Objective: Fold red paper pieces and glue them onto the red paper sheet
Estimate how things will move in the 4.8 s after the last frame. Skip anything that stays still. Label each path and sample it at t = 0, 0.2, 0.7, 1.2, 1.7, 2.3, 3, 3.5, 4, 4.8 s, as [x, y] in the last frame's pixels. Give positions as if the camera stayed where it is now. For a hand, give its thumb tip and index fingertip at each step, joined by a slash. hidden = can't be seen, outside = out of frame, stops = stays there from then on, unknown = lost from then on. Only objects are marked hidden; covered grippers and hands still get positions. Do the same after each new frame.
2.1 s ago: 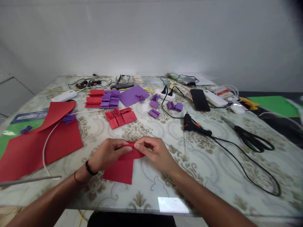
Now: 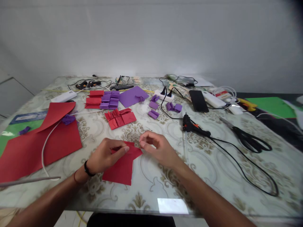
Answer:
left hand: [128, 147]/[121, 158] [131, 150]/[128, 157] [130, 146]/[129, 150] [132, 150]/[128, 152] [130, 152]/[128, 153] [128, 153]/[128, 153] [133, 152]/[133, 155] [125, 142]/[120, 148] [130, 149]/[130, 152] [131, 151]/[130, 156]
right hand: [140, 145]/[140, 146] [134, 148]/[135, 152] [135, 144]/[135, 148] [133, 150]/[132, 153] [133, 152]/[132, 154] [134, 151]/[133, 153] [135, 150]/[134, 151] [143, 145]/[144, 146] [135, 149]/[135, 151] [135, 150]/[135, 152]

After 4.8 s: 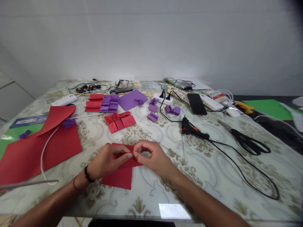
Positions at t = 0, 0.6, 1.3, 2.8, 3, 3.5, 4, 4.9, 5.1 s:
small creased red paper piece: [131, 157] [123, 148] [133, 149] [131, 147] [131, 149] [128, 145] [131, 153] stops
left hand: [131, 154]/[130, 160] [121, 141]/[122, 148] [128, 148]/[128, 148] [131, 153]/[129, 150] [131, 152]/[124, 155] [125, 141]/[123, 151] [129, 146]/[127, 147] [128, 149]/[129, 146] [128, 147]/[130, 150]
right hand: [134, 154]/[134, 156] [140, 153]/[140, 153] [134, 147]/[132, 148] [132, 148]/[133, 147] [131, 149]/[136, 153] [133, 150]/[131, 147] [132, 148]/[135, 148] [135, 149]/[135, 145] [135, 148]/[135, 145]

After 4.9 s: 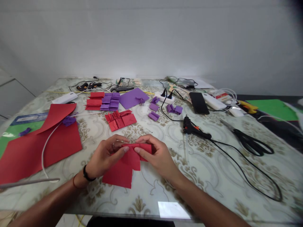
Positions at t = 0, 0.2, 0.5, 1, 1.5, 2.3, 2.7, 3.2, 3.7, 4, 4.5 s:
small creased red paper piece: [133, 154] [133, 153] [133, 154] [132, 156] [132, 157] [129, 144] [132, 148] [132, 145] [130, 142] [130, 142] [130, 150]
left hand: [129, 147]/[130, 145] [129, 146]/[130, 149] [129, 149]/[132, 150] [129, 150]/[131, 154] [129, 151]/[129, 155] [126, 141]/[125, 137] [130, 153]/[131, 149] [134, 157]/[134, 147] [133, 152]/[127, 146] [130, 149]/[125, 148] [132, 149]/[130, 145]
right hand: [136, 148]/[136, 144] [136, 147]/[136, 144] [134, 147]/[134, 149] [134, 150]/[132, 151] [136, 149]/[135, 153] [134, 157]/[128, 150] [133, 161]/[128, 155] [132, 152]/[132, 154] [133, 146]/[137, 134] [132, 146]/[134, 142] [132, 149]/[134, 152]

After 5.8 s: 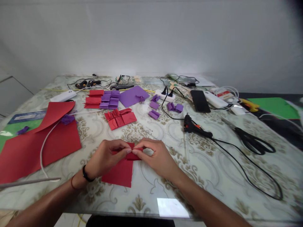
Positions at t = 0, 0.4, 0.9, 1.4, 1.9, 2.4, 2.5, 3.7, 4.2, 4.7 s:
small creased red paper piece: [131, 153] [131, 153] [130, 153] [130, 155] [129, 152] [130, 156] [130, 156] [127, 146] [126, 148] [132, 152]
left hand: [130, 149]/[131, 153] [131, 150]/[132, 155] [130, 150]/[132, 153] [131, 153]/[131, 158] [129, 150]/[130, 154] [126, 156]/[128, 159] [125, 155]/[127, 159] [123, 143]/[128, 136] [126, 147]/[128, 141] [129, 147]/[132, 148]
right hand: [134, 150]/[133, 153] [134, 149]/[134, 154] [136, 148]/[135, 151] [139, 156]/[140, 157] [137, 150]/[136, 151] [138, 156]/[139, 159] [139, 155]/[140, 157] [135, 151]/[134, 137] [135, 153]/[133, 141] [136, 146]/[135, 146]

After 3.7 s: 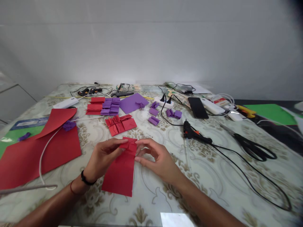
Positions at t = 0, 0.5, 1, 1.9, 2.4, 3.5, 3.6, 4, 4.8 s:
small creased red paper piece: [128, 151] [127, 154] [132, 158] [132, 161] [133, 160] [132, 161] [132, 160] [131, 160] [131, 165]
left hand: [124, 148]/[129, 142] [126, 153]/[129, 147] [130, 153]/[132, 154] [129, 149]/[124, 155] [129, 155]/[130, 153] [129, 152]/[121, 154] [129, 152]/[121, 151] [132, 155]/[123, 163] [131, 155]/[117, 163]
right hand: [135, 157]/[135, 143] [135, 159]/[134, 147] [137, 152]/[136, 152] [135, 150]/[141, 154] [134, 156]/[137, 153] [134, 153]/[141, 147] [134, 153]/[140, 146] [133, 155]/[135, 150] [132, 155]/[144, 163]

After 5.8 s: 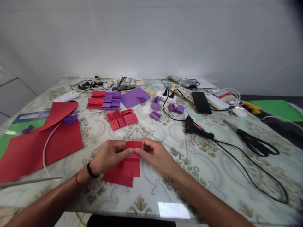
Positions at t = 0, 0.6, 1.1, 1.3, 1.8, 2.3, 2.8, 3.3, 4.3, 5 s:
small creased red paper piece: [132, 158] [136, 154] [134, 151] [134, 151] [132, 153] [133, 159] [134, 156] [133, 161] [129, 153] [129, 153]
left hand: [132, 148]/[120, 157] [130, 146]/[131, 142] [130, 151]/[132, 145] [131, 150]/[130, 143] [131, 147]/[128, 139] [134, 153]/[135, 156] [133, 148]/[127, 158] [133, 153]/[133, 157] [130, 156]/[133, 154] [133, 155]/[132, 154]
right hand: [133, 149]/[141, 154] [138, 144]/[138, 142] [139, 151]/[137, 145] [139, 148]/[138, 145] [136, 146]/[137, 151] [134, 154]/[140, 157] [136, 150]/[144, 155] [133, 156]/[136, 157] [134, 158]/[142, 160] [135, 156]/[141, 156]

